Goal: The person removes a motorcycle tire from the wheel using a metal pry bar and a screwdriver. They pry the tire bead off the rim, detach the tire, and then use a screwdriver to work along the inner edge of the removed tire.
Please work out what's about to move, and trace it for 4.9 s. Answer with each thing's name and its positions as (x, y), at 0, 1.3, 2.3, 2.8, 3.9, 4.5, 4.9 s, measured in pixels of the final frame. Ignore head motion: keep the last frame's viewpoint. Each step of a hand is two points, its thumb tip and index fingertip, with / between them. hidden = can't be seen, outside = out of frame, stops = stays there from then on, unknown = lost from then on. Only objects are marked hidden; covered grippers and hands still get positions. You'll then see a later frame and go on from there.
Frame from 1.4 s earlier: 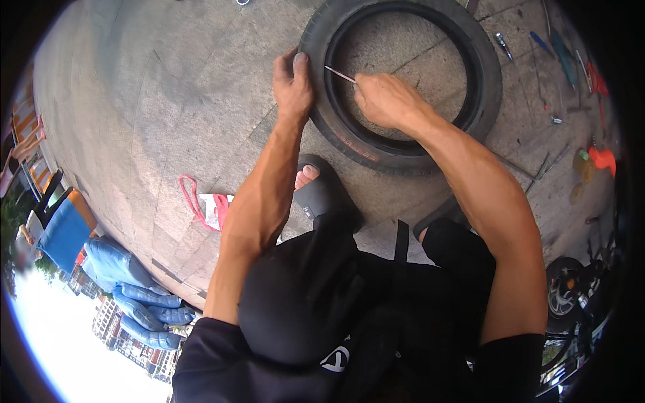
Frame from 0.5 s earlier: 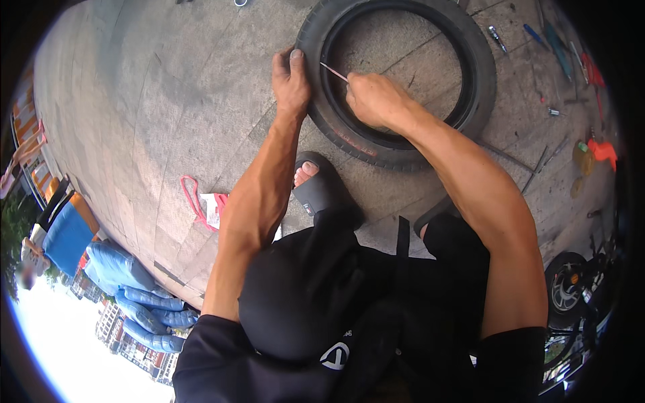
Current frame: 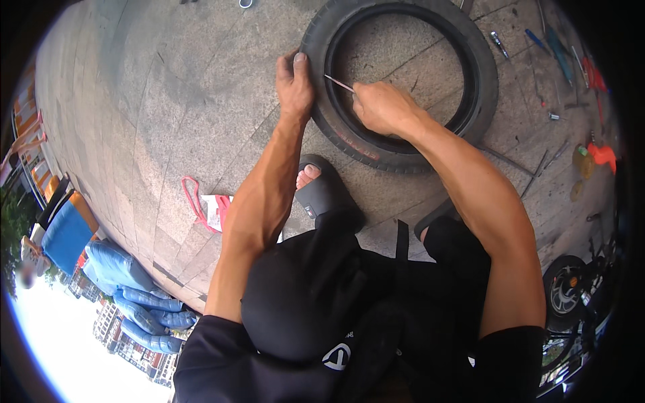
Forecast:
red-handled flathead screwdriver: (356, 92) (377, 100) (357, 82) (377, 101) (367, 101) (358, 94) (430, 126)
right hand: (357, 92)/(364, 92) (352, 80)/(360, 81) (357, 86)/(362, 83) (348, 78)/(356, 77) (354, 93)/(359, 88) (356, 98)/(365, 101) (396, 131)/(409, 130)

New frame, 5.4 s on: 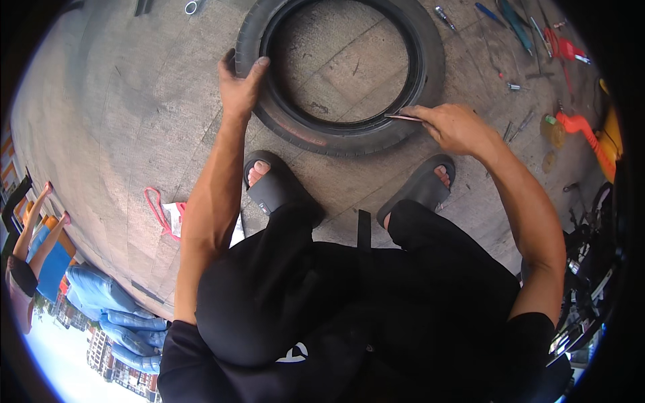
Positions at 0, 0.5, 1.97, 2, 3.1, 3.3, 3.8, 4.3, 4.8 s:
black motorcycle tire: (340, 60) (348, 29) (340, 29) (340, 29) (340, 29) (341, 29) (340, 28) (339, 27) (341, 16)
red-handled flathead screwdriver: (420, 120) (446, 134) (437, 82) (435, 82) (430, 78) (430, 78) (439, 68) (428, 67) (436, 45)
left hand: (268, 59)/(235, 51) outside (225, 39)/(220, 34) (225, 29)/(220, 25) (243, 5)/outside (244, 5)/outside (244, 3)/outside (246, 6)/outside (252, 5)/outside
right hand: (430, 125)/(410, 109) (433, 103)/(431, 109) (439, 82)/(433, 65) (438, 82)/(433, 65) (423, 86)/(433, 58) (424, 84)/(433, 59) (436, 74)/(439, 48) (422, 72)/(431, 50) (433, 49)/(433, 25)

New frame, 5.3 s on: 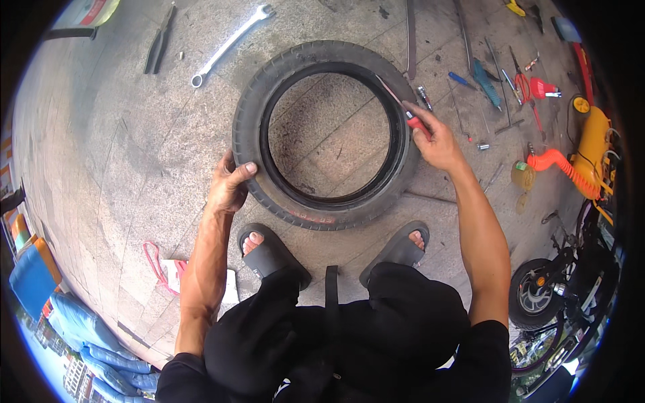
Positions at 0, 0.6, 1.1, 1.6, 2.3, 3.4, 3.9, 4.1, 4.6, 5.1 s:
black motorcycle tire: (328, 135) (350, 148) (338, 138) (309, 117) (308, 119) (309, 116) stops
red-handled flathead screwdriver: (413, 121) (353, 125) (349, 133) (268, 170) (252, 164) (250, 165) (243, 144) (246, 159) (259, 191) (284, 186)
left hand: (250, 165)/(247, 142) (293, 206)/(293, 198) (283, 112)/(259, 85) (217, 104)/(220, 100) (222, 105)/(222, 97) (222, 102)/(223, 96) (225, 102)/(226, 96) (225, 103)/(225, 96) (223, 101)/(223, 95) (220, 100)/(223, 96)
right hand: (416, 129)/(405, 102) (360, 141)/(355, 106) (343, 156)/(356, 119) (272, 188)/(274, 157) (255, 182)/(259, 156) (247, 187)/(252, 152) (236, 159)/(248, 126) (241, 175)/(250, 145) (258, 198)/(258, 168) (288, 200)/(279, 173)

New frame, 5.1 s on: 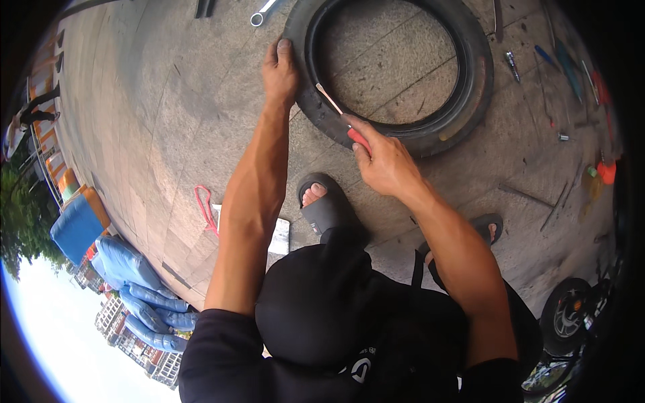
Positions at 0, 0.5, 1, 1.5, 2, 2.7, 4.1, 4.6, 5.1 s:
red-handled flathead screwdriver: (356, 135) (369, 139) (386, 143) (365, 142) (363, 143) (375, 127) (426, 148) (416, 143) (366, 138)
left hand: (285, 39)/(288, 36) (283, 40)/(286, 37) (282, 40)/(284, 39) (280, 39)/(282, 39) (281, 40)/(279, 40) (279, 39)/(281, 40) (280, 42)/(280, 41) (282, 39)/(281, 38) (268, 48)/(278, 47)
right hand: (360, 151)/(351, 121) (375, 152)/(358, 122) (394, 151)/(374, 127) (368, 151)/(353, 122) (364, 150)/(348, 120) (379, 138)/(357, 112) (429, 155)/(399, 139) (428, 152)/(393, 133) (369, 148)/(353, 121)

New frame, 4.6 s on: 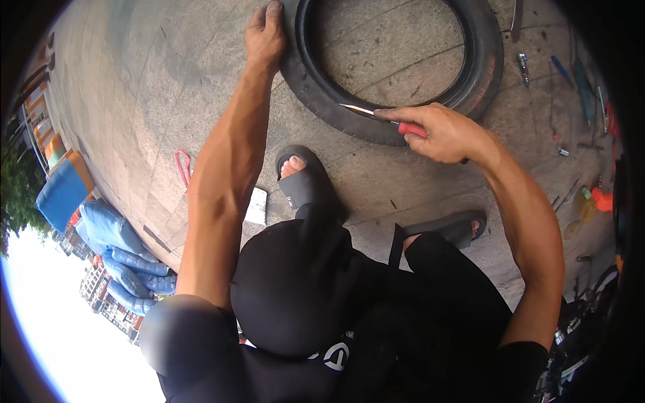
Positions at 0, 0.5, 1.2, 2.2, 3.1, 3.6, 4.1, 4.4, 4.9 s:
red-handled flathead screwdriver: (406, 128) (352, 115) (351, 128) (338, 114) (338, 122) (318, 102) (339, 109) (341, 110) (341, 99)
left hand: (275, 5)/(276, 4) (258, 13)/(270, 13) (268, 44)/(273, 41) (267, 42)/(267, 39) (266, 40)/(268, 37) (265, 37)/(263, 37) (267, 38)/(265, 35) (272, 39)/(277, 36) (285, 39)/(285, 33)
right hand: (418, 139)/(382, 114) (354, 126)/(340, 96) (353, 136)/(335, 100) (339, 125)/(326, 90) (335, 126)/(325, 92) (317, 110)/(311, 74) (350, 129)/(335, 96) (359, 142)/(343, 106) (349, 131)/(343, 94)

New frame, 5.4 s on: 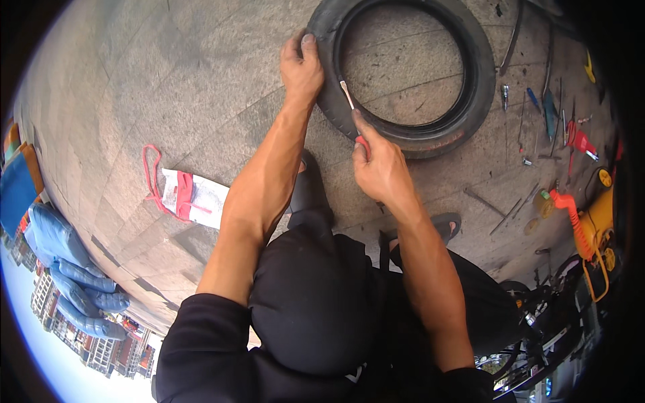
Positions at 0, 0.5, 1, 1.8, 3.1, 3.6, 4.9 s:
red-handled flathead screwdriver: (361, 139) (351, 139) (359, 146) (356, 115) (390, 139) (399, 139) (389, 119)
left hand: (310, 37)/(305, 32) (311, 36)/(297, 30) (309, 35)/(278, 33) (312, 66)/(300, 67) (300, 68)/(293, 73) (300, 67)/(293, 71) (308, 65)/(296, 70)
right hand: (360, 146)/(358, 111) (348, 144)/(350, 109) (356, 152)/(358, 115) (356, 122)/(354, 93) (388, 135)/(366, 114) (394, 141)/(379, 120) (395, 120)/(372, 103)

